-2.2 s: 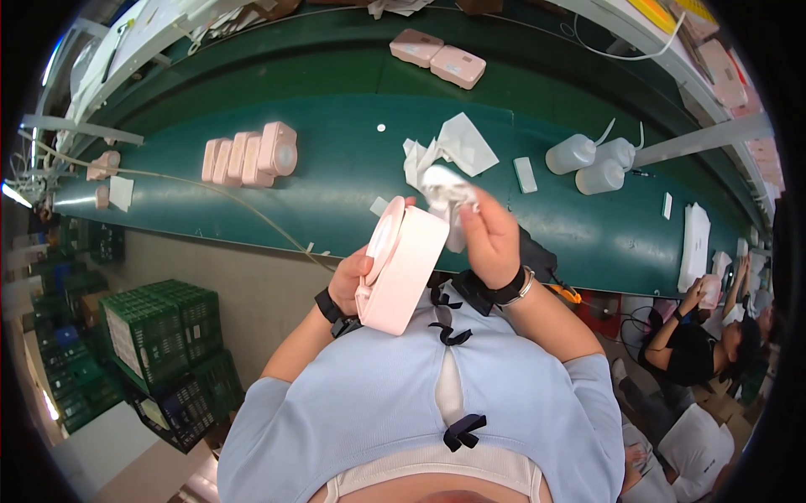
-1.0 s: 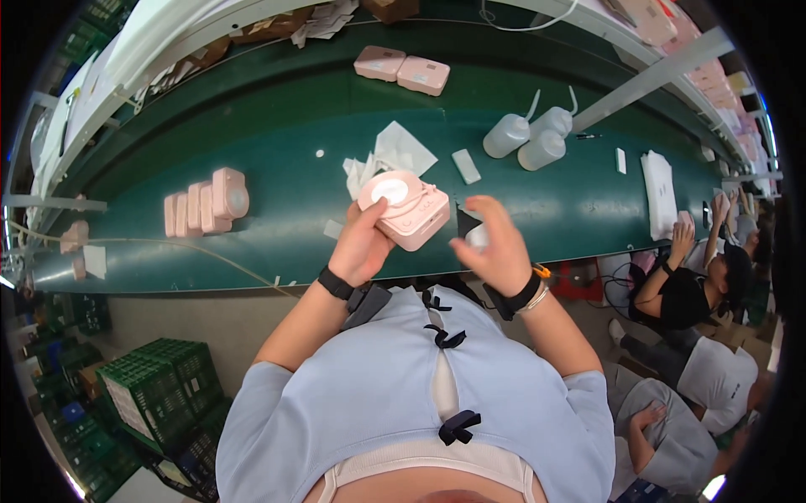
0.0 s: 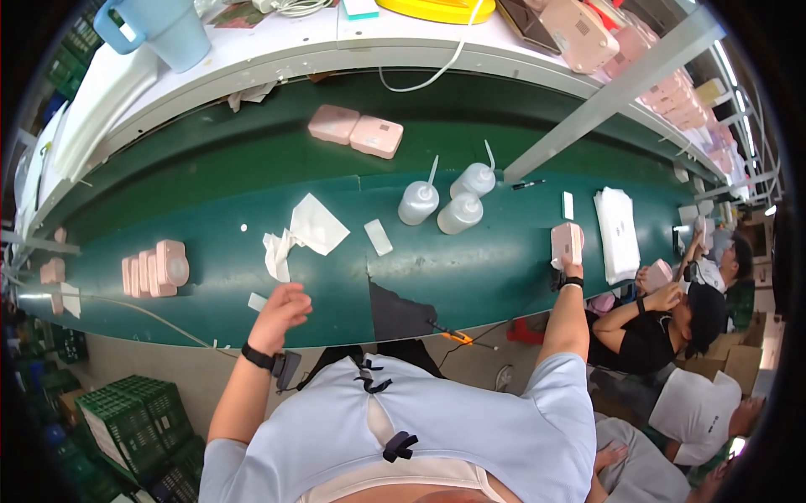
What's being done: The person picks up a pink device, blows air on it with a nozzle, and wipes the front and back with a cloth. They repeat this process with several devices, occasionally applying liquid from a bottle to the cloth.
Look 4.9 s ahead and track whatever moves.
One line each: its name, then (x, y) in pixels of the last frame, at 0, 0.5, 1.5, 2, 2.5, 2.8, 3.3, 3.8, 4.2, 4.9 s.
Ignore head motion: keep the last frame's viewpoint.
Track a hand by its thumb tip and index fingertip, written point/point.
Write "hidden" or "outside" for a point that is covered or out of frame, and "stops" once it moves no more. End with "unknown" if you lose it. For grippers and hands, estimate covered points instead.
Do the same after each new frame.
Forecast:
pink record-player-shaped device: (375, 136) (394, 142) (247, 305) (213, 286) (192, 256) (186, 261) stops
pink record-player-shaped device: (334, 123) (334, 123) (378, 133) (413, 119) (285, 180) (262, 240) (263, 296) (261, 315) (242, 311) (201, 340)
crumpled white wiping cloth: (558, 263) (550, 289) hidden hidden (308, 193) (274, 240) (392, 313) (449, 344) hidden hidden
orange air blow gun: (458, 337) (458, 337) (458, 337) (458, 337) (458, 337) (458, 337) (458, 337) (469, 329) (429, 303) (233, 370)
left hand: (307, 298)/(305, 287) (387, 168)/(397, 129) (233, 305)/(245, 285) (212, 292)/(197, 283) (201, 261)/(181, 249) (245, 287)/(198, 246) (214, 330)/(261, 278) (212, 344)/(265, 292) (210, 338)/(229, 306) (189, 361)/(185, 344)
right hand: (564, 254)/(568, 249) (546, 266)/(543, 258) (384, 133)/(376, 141) (415, 115)/(411, 120) (282, 173)/(287, 178) (247, 241)/(269, 220) (399, 356)/(401, 353) (460, 322)/(457, 325) (411, 308)/(413, 292) (265, 370)/(267, 352)

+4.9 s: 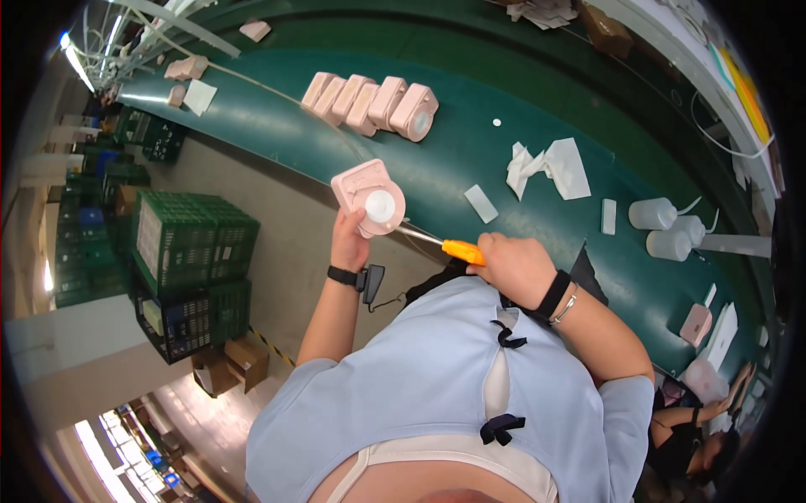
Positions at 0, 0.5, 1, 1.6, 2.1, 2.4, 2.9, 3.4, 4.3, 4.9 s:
pink record-player-shaped device: (369, 197) (364, 200) (380, 223) (370, 187) (428, 169) (464, 175) (490, 173) (532, 226) (680, 353) (675, 317)
crumpled white wiping cloth: hidden hidden hidden hidden hidden hidden (574, 336) (598, 289) hidden hidden
orange air blow gun: (462, 251) (465, 235) (492, 230) (496, 260) (626, 311) (610, 350) stops
left hand: (361, 211)/(362, 191) (357, 209)/(351, 192) (364, 230)/(372, 205) (364, 195)/(388, 190) (429, 181)/(448, 182) (468, 190)/(504, 185) (484, 179)/(505, 177) (519, 209)/(529, 181) (541, 210)/(548, 218) (518, 215)/(525, 219)
right hand: (477, 270)/(495, 254) (477, 257)/(495, 241) (502, 250)/(519, 233) (503, 273)/(522, 260) (606, 308)/(613, 304) (603, 336)/(603, 339) (587, 325)/(579, 325) (584, 289)/(606, 255) (663, 359)/(668, 359) (660, 323)/(665, 326)

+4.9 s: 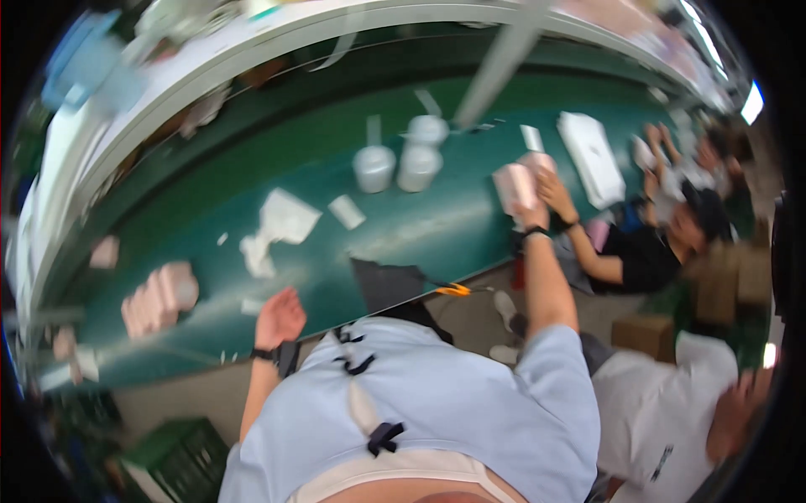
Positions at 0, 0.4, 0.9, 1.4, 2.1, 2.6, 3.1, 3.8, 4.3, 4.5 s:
pink record-player-shaped device: (178, 287) (178, 287) (185, 280) (208, 270) (239, 263) (243, 262) (257, 286) (237, 285) (250, 281) (244, 312)
crumpled white wiping cloth: hidden (572, 233) (474, 298) (351, 249) (319, 223) (215, 298) (311, 251) (329, 252) (229, 335) (257, 269)
left hand: (278, 294)/(285, 291) (225, 301)/(205, 298) (186, 289)/(167, 278) (201, 277)/(190, 267) (260, 278)/(218, 261) (258, 287)/(218, 271) (257, 304)/(231, 264) (261, 308)/(220, 271) (257, 309)/(231, 291) (245, 322)/(237, 296)
right hand: (511, 204)/(521, 199) (568, 234)/(572, 222) (473, 289)/(471, 269) (347, 239)/(350, 221) (329, 217)/(327, 199) (245, 317)/(223, 300) (304, 246)/(293, 228) (314, 240)/(307, 226) (242, 343)/(216, 323) (265, 283)/(245, 274)

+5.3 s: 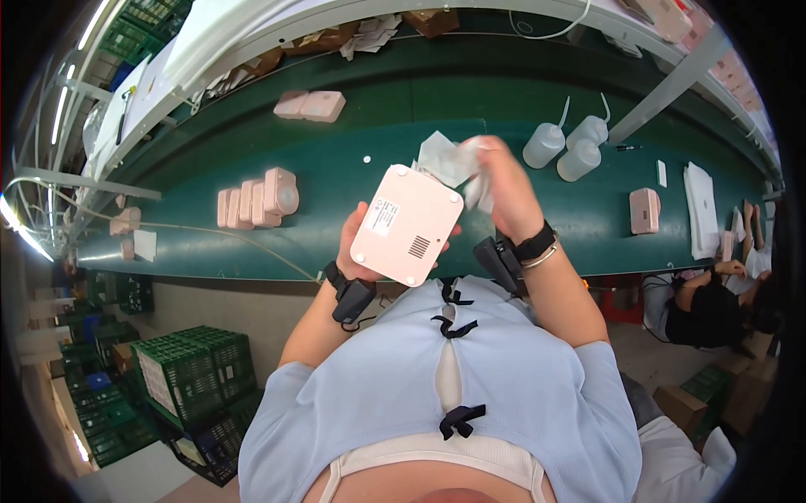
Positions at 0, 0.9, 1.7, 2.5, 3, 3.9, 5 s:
pink record-player-shaped device: (405, 225) (386, 189) (612, 212) (665, 222) stops
pink record-player-shaped device: (324, 107) (324, 107) (324, 107) (324, 107) (427, 81) (467, 95) (441, 161)
pink record-player-shaped device: (291, 104) (291, 104) (291, 104) (291, 104) (291, 104) (291, 104) (297, 177)
crumpled white wiping cloth: (470, 170) (437, 207) (631, 271) (664, 259) (671, 332) (516, 231) (536, 240)
left hand: (357, 197)/(432, 194) (346, 180)/(389, 163) (527, 233)/(532, 196) (421, 172)/(410, 169) (430, 101)/(430, 113) (461, 192)/(456, 193) (321, 195)/(303, 182)
right hand: (465, 166)/(452, 153) (461, 221)/(445, 204) (634, 248)/(637, 227) (662, 249)/(671, 246) (677, 310)/(682, 296) (503, 202)/(500, 193) (518, 221)/(517, 206)

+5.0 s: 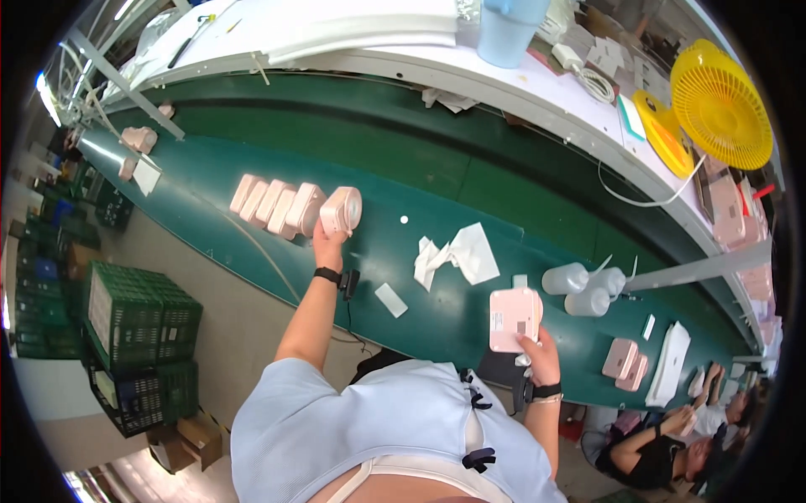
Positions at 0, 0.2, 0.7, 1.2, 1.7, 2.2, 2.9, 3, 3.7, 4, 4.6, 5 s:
pink record-player-shaped device: (515, 319) (490, 324) (518, 346) (559, 376) (534, 346) (474, 348) (244, 337) (240, 341) (273, 339) (338, 351) (506, 399) (496, 384)
crumpled white wiping cloth: (524, 362) (506, 363) (495, 363) (472, 344) (492, 407) (534, 402) hidden hidden hidden hidden (504, 404) (497, 403)
orange air blow gun: (540, 403) (540, 403) (540, 403) (540, 403) (540, 403) (576, 396) (347, 360) (343, 353) (352, 389) (454, 418) (541, 419) (554, 427)
left hand: (346, 230)/(334, 207) (340, 226)/(320, 209) (387, 263)/(367, 242) (483, 296)/(492, 289) (430, 289)/(440, 273) (398, 291)/(403, 276) (271, 310)/(258, 293) (269, 316)/(258, 297) (277, 303)/(302, 304) (326, 279)/(355, 287) (422, 287)/(448, 309) (431, 282)/(457, 302)
right hand: (518, 341)/(520, 326) (501, 339)/(505, 321) (495, 338)/(505, 322) (478, 350)/(493, 324) (511, 395)/(510, 392) (555, 391)/(554, 390) (388, 360)/(400, 345) (387, 351)/(399, 337) (411, 370)/(421, 356) (468, 395)/(474, 380) (520, 390)/(521, 391) (509, 387)/(505, 388)

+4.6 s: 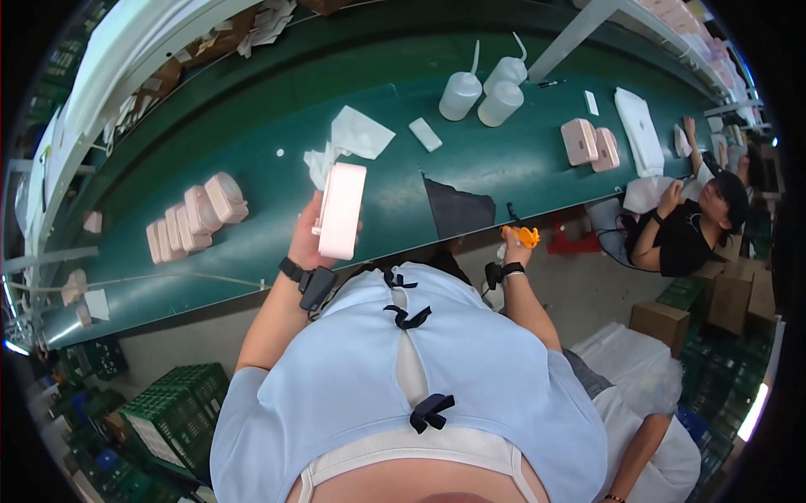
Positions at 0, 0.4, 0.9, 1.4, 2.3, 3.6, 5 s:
pink record-player-shaped device: (341, 210) (355, 201) (356, 194) (359, 168) (355, 202) (338, 196) (333, 179)
crumpled white wiping cloth: (502, 251) (491, 254) (351, 158) (325, 224) (425, 121) (390, 159) (418, 195)
left hand: (314, 192)/(352, 193) (319, 182)/(359, 182) (329, 169)/(369, 164) (325, 163)/(365, 162) (357, 220)/(334, 168) (331, 162)/(395, 194) (305, 167)/(348, 151)
right hand: (507, 228)/(510, 229) (491, 231)/(488, 235) (371, 203)/(349, 183) (359, 222)/(327, 214) (438, 109)/(431, 96) (377, 157)/(360, 138) (435, 197)/(417, 184)

